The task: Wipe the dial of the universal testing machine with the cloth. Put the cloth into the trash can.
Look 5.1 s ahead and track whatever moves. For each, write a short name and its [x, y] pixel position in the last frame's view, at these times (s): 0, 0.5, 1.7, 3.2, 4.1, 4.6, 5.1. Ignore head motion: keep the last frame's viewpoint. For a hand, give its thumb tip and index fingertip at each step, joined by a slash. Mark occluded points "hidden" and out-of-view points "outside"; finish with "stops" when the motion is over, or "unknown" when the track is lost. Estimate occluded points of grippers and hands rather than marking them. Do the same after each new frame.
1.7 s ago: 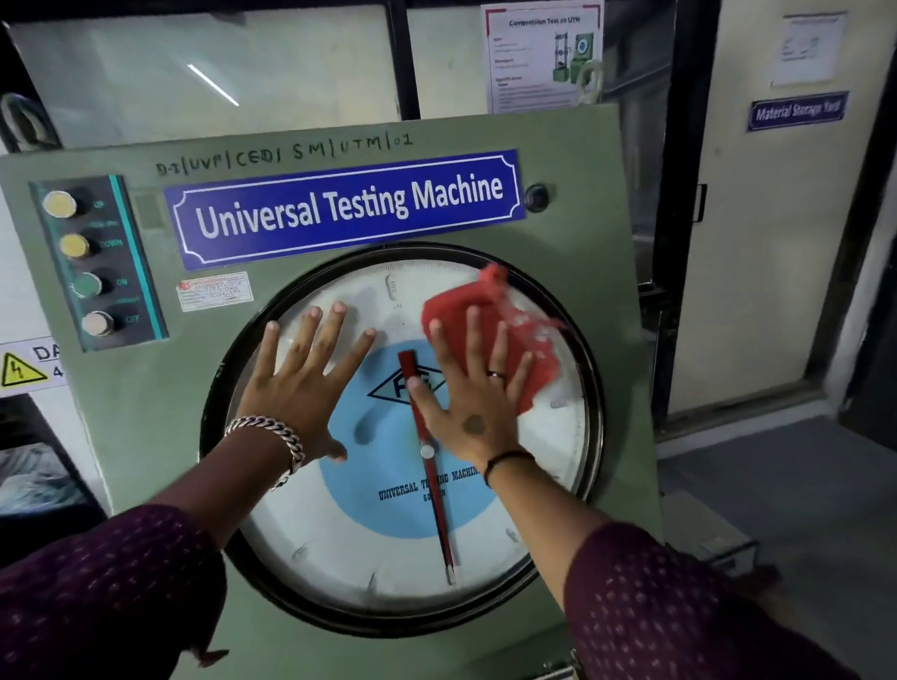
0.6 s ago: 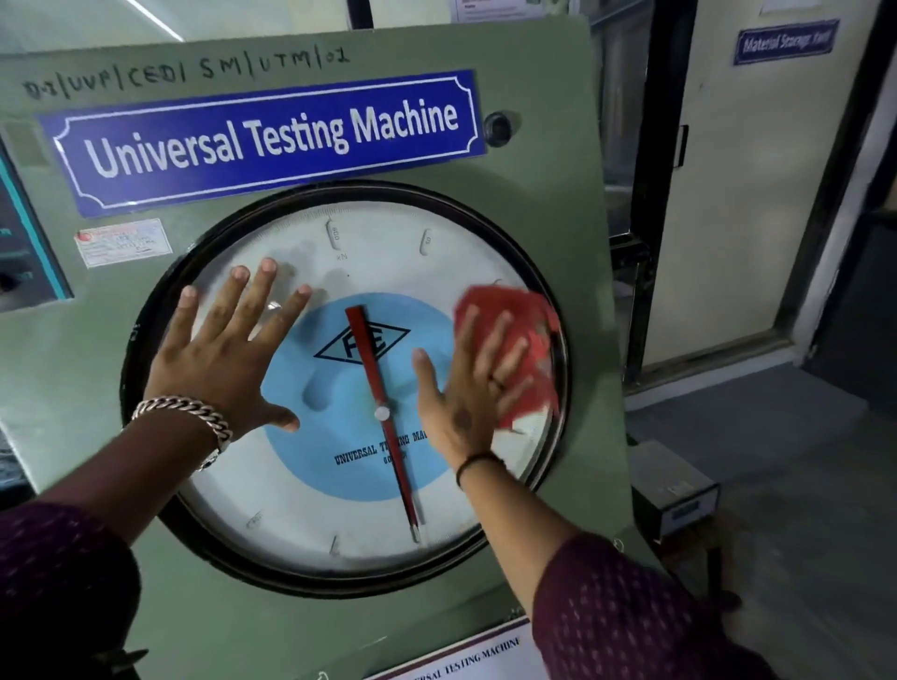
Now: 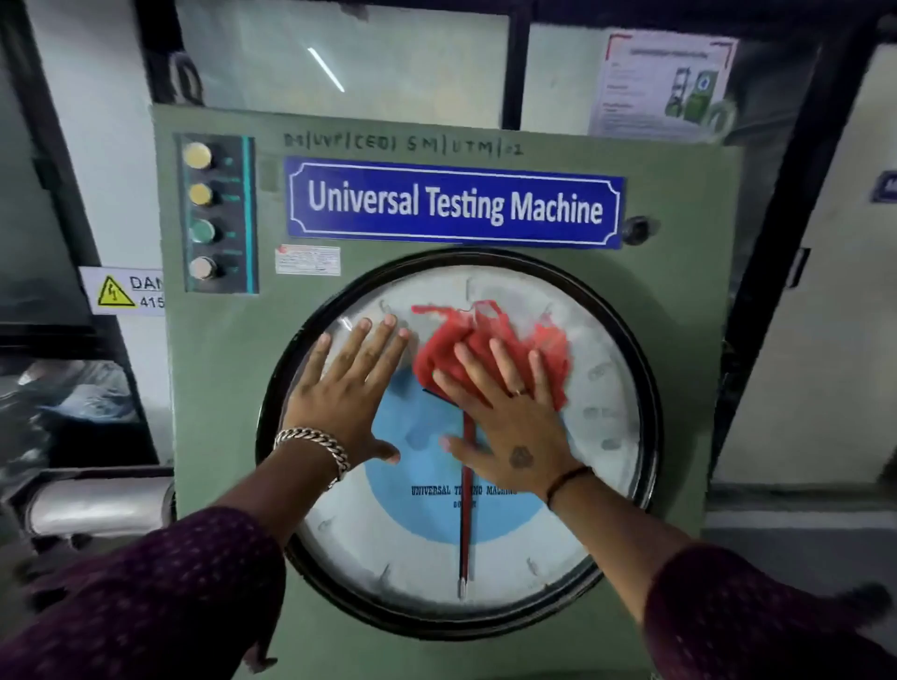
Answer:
red cloth: [488, 358] [491, 393] [483, 322] outside hidden hidden hidden
left hand: [398, 464]/[395, 325] [402, 483]/[361, 352] [426, 487]/[398, 359] unknown
right hand: [447, 430]/[447, 365] [472, 457]/[459, 395] [452, 413]/[453, 337] outside unknown

